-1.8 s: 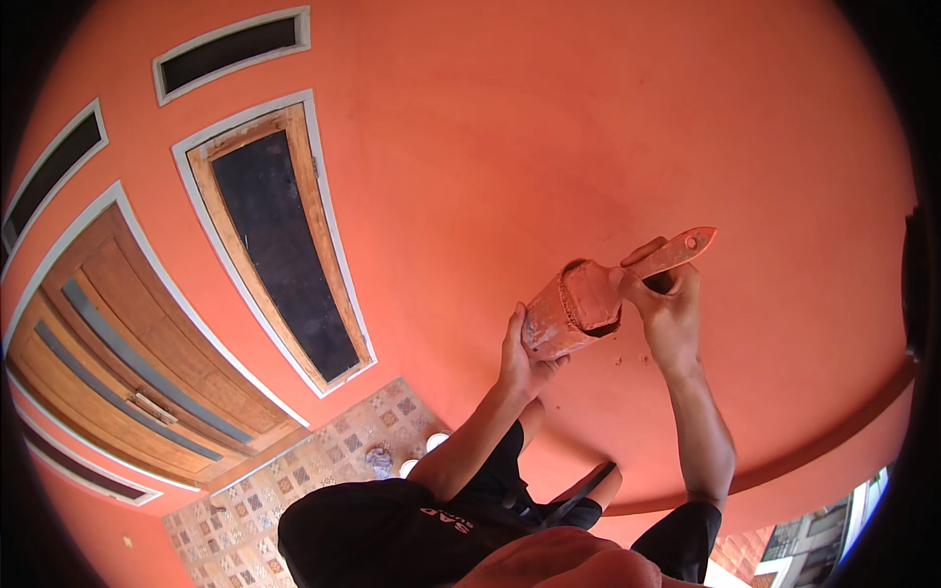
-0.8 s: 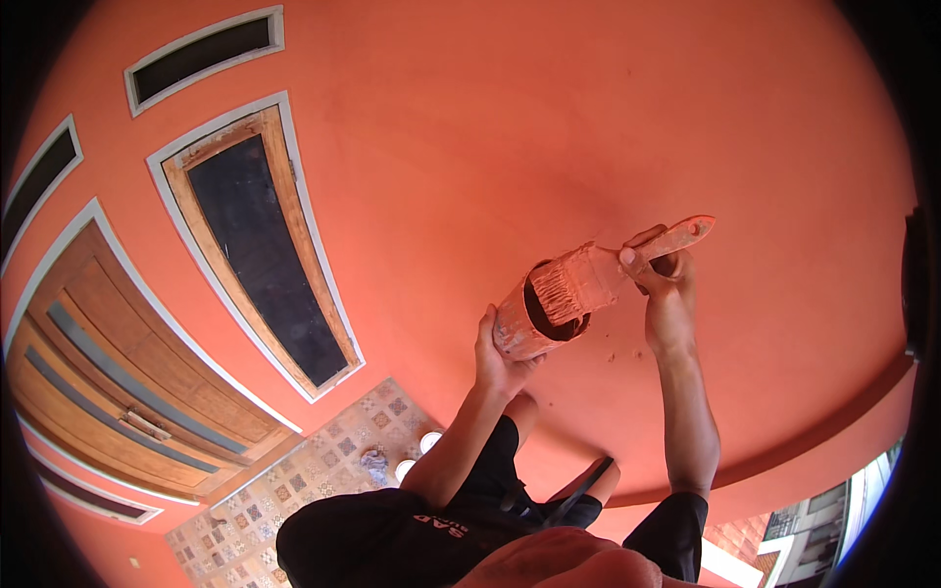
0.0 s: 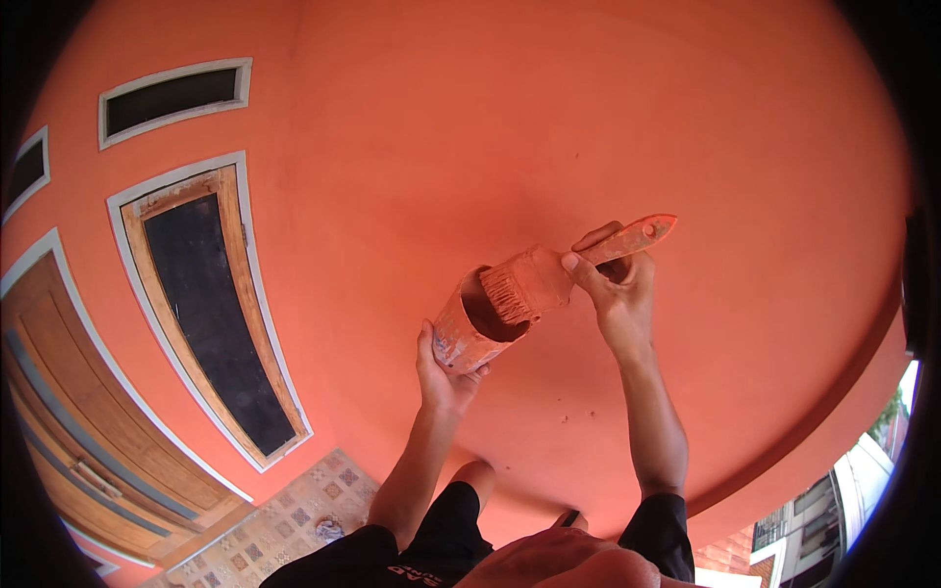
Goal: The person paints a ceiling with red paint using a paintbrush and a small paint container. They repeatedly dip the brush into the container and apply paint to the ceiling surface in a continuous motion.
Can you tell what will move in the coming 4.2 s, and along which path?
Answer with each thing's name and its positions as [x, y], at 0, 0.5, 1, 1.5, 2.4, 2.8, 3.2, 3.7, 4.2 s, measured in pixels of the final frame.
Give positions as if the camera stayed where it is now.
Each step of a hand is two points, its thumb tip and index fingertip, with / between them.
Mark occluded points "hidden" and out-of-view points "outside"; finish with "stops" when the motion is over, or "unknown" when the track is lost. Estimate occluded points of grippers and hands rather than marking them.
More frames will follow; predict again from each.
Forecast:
paint-covered flat paintbrush: [569, 266] [548, 277] [515, 306] [557, 277] [562, 291] [553, 292] [585, 246] [629, 16] [832, 131]
small cylindrical paint container: [476, 323] [477, 331] [493, 341] [496, 334] [471, 343] [464, 333] [462, 318] [450, 304] [452, 305]
left hand: [420, 322]/[456, 315] [427, 326]/[462, 322] [451, 330]/[481, 323] [442, 334]/[475, 327] [419, 343]/[454, 332] [411, 333]/[445, 323] [405, 323]/[441, 313] [397, 313]/[431, 303] [403, 311]/[436, 302]
right hand: [562, 261]/[573, 259] [531, 279]/[543, 273] [535, 304]/[519, 290] [542, 277]/[555, 280] [573, 272]/[577, 273] [566, 280]/[572, 279] [596, 233]/[604, 227] [607, 10]/[619, 17] [808, 101]/[822, 117]

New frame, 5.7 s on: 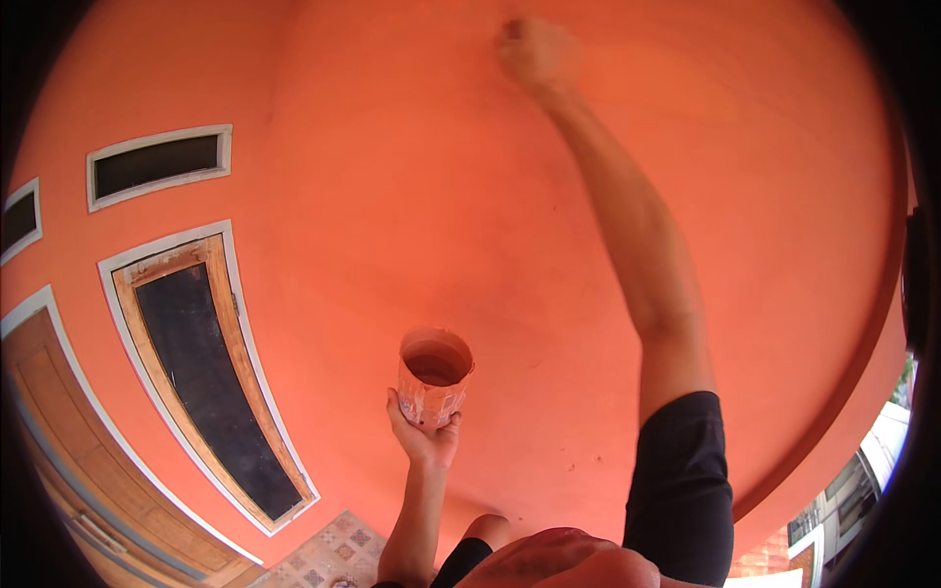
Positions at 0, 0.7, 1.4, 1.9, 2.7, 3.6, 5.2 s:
paint-covered flat paintbrush: [515, 32] [375, 56] [411, 55] [828, 39] [805, 47] [828, 87] [814, 74]
left hand: [385, 391]/[415, 375] [389, 398]/[415, 382] [385, 398]/[410, 383] [399, 390]/[432, 381] [408, 382]/[441, 375] [411, 377]/[448, 373] [415, 373]/[454, 369]
right hand: [506, 28]/[518, 31] [395, 59]/[381, 53] [443, 48]/[431, 39] [813, 29]/[824, 35] [786, 32]/[801, 47] [810, 70]/[822, 88] [802, 28]/[823, 49]

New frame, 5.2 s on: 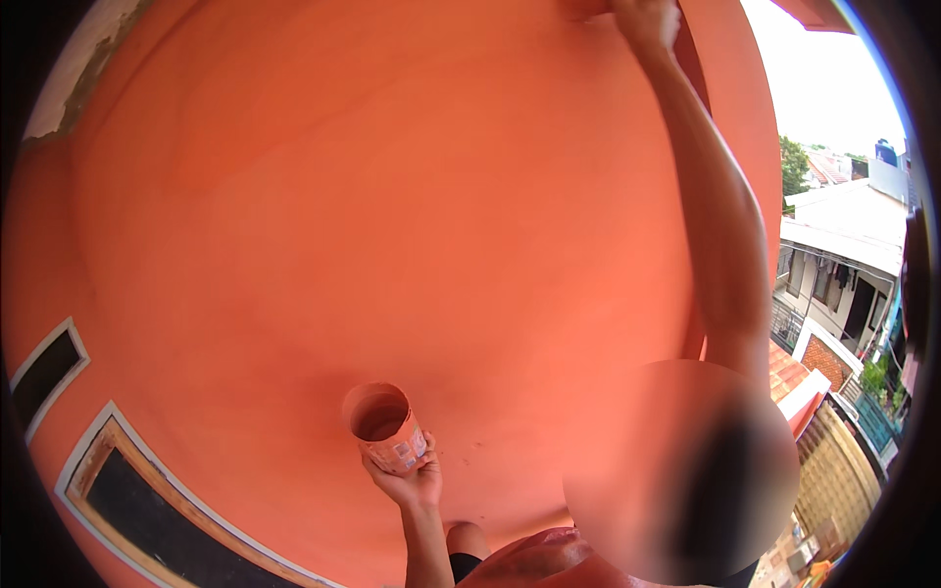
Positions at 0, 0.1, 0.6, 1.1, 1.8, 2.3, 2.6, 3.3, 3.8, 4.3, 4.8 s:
paint-covered flat paintbrush: [600, 6] outside [231, 114] [689, 29] [644, 38] [450, 111] [443, 253] [468, 389] [459, 403] [453, 423] [477, 441]
small cylindrical paint container: [387, 428] [388, 422] [388, 426] [396, 432] [390, 427] [400, 433] [411, 441] [442, 456] [447, 455] [452, 464] [474, 476]
left hand: [361, 439]/[388, 414] [362, 438]/[389, 412] [363, 443]/[385, 415] [370, 448]/[392, 421] [366, 443]/[393, 419] [373, 449]/[395, 429] [380, 456]/[405, 439] [406, 461]/[436, 445] [411, 459]/[437, 447] [416, 465]/[442, 450] [435, 479]/[460, 463]
right hand: outside outside [265, 109]/[254, 104] [662, 15]/[674, 25] [634, 34]/[646, 44] [444, 115]/[443, 110] [424, 263]/[433, 250] [460, 397]/[466, 383] [453, 420]/[451, 410] [449, 434]/[447, 431] [472, 455]/[468, 446]

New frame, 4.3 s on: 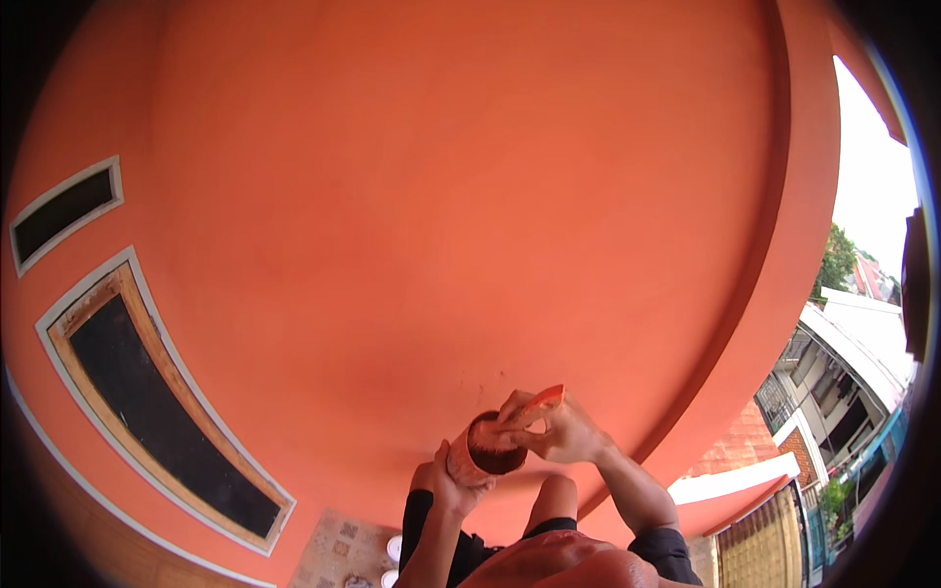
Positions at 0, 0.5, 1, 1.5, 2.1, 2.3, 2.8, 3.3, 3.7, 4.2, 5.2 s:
paint-covered flat paintbrush: [516, 420] [527, 443] [495, 463] [516, 448] [526, 446] [536, 432] [549, 415] [535, 434] [526, 452] [554, 410] [574, 399]
small cylindrical paint container: [481, 451] [496, 469] [485, 472] [492, 469] [490, 456] [491, 455] [489, 455] [492, 452] [490, 447] [489, 443] [497, 423]
left hand: [439, 439]/[475, 431] [451, 458]/[486, 448] [451, 456]/[481, 447] [449, 457]/[482, 448] [449, 457]/[479, 449] [449, 457]/[477, 448] [449, 456]/[476, 448] [445, 450]/[477, 441] [447, 448]/[478, 438] [444, 445]/[475, 437] [452, 421]/[486, 412]
right hand: [507, 434]/[505, 428] [514, 457]/[514, 445] [494, 473]/[488, 462] [505, 456]/[502, 447] [519, 443]/[520, 440] [522, 440]/[527, 438] [543, 415]/[554, 403] [526, 445]/[525, 429] [525, 457]/[524, 453] [549, 409]/[560, 401] [586, 394]/[588, 383]

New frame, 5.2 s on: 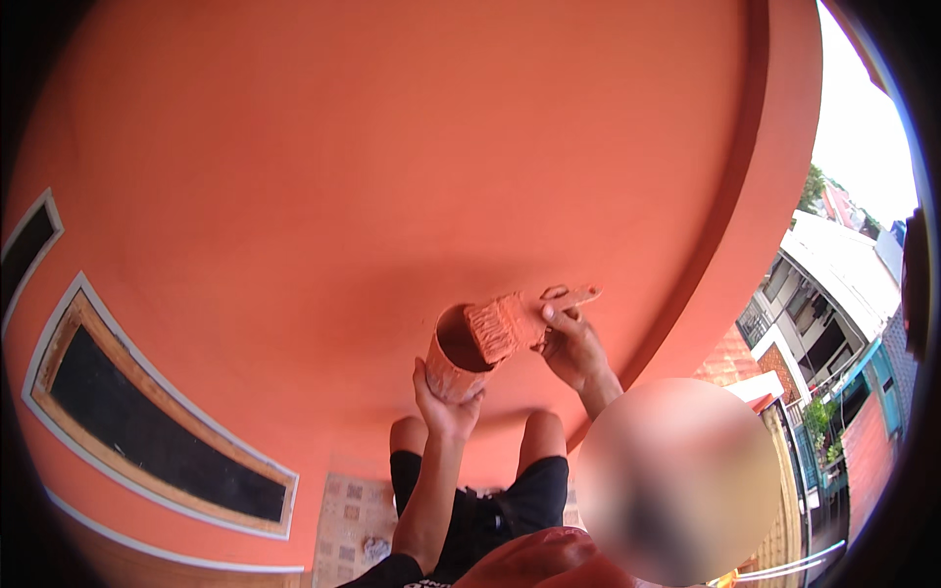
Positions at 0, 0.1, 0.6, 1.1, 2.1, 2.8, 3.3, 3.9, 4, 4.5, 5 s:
paint-covered flat paintbrush: [535, 315] [549, 294] outside [766, 38] [811, 67] outside outside outside outside outside [232, 30]
small cylindrical paint container: [462, 354] [465, 343] [445, 316] [435, 312] [437, 328] [436, 334] [433, 335] [438, 338] [439, 338] [437, 341] [427, 351]
left hand: [415, 359]/[448, 344] [413, 349]/[453, 334] [399, 326]/[443, 308] [395, 321]/[436, 302] [398, 341]/[437, 318] [391, 348]/[429, 321] [392, 350]/[429, 325] [395, 355]/[429, 330] [394, 357]/[427, 331] [392, 364]/[422, 336] [384, 380]/[412, 347]
right hand: [546, 306]/[546, 297] [560, 286]/[563, 275] outside [754, 21]/[760, 22] [798, 43]/[805, 52] outside outside outside outside outside [248, 14]/[238, 14]

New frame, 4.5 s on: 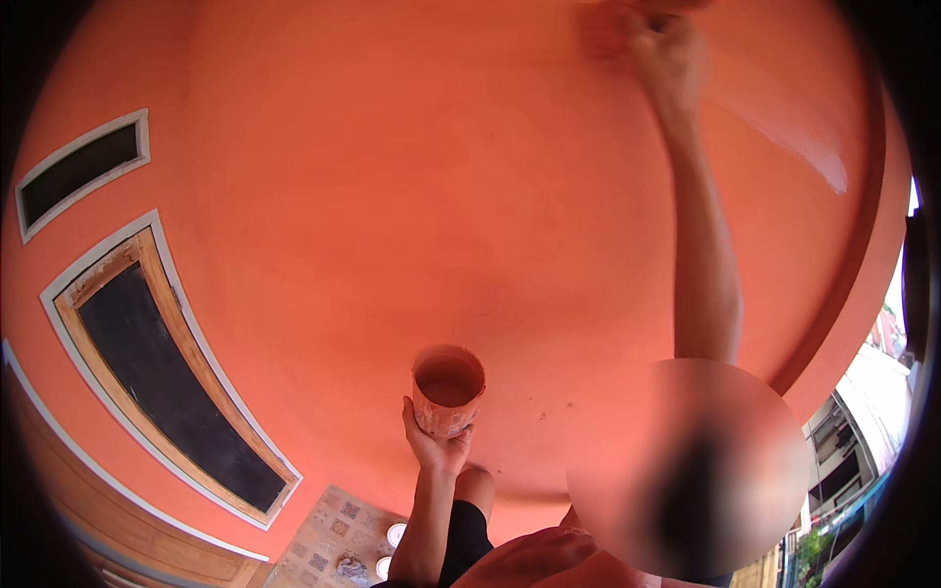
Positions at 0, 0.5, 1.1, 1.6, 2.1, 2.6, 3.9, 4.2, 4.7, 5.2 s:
paint-covered flat paintbrush: [638, 18] [334, 89] outside [517, 4] [756, 69] [798, 102] [750, 86] [857, 168] [801, 165] [792, 312]
small cylindrical paint container: [447, 392] [435, 398] [441, 396] [441, 396] [472, 395] [514, 391] [531, 392] [532, 394] [526, 404] [503, 436]
left hand: [402, 398]/[435, 384] [391, 409]/[424, 391] [396, 408]/[426, 392] [398, 404]/[435, 388] [432, 395]/[469, 385] [477, 388]/[516, 381] [498, 386]/[536, 384] [500, 390]/[537, 385] [493, 401]/[534, 393] [463, 430]/[513, 426]
right hand: [620, 9]/[631, 27] [349, 78]/[341, 75] outside [501, 21]/[512, 17] [759, 71]/[759, 62] [816, 87]/[824, 104] [749, 103]/[758, 109] [860, 170]/[865, 177] [791, 153]/[788, 153] [786, 302]/[793, 296]

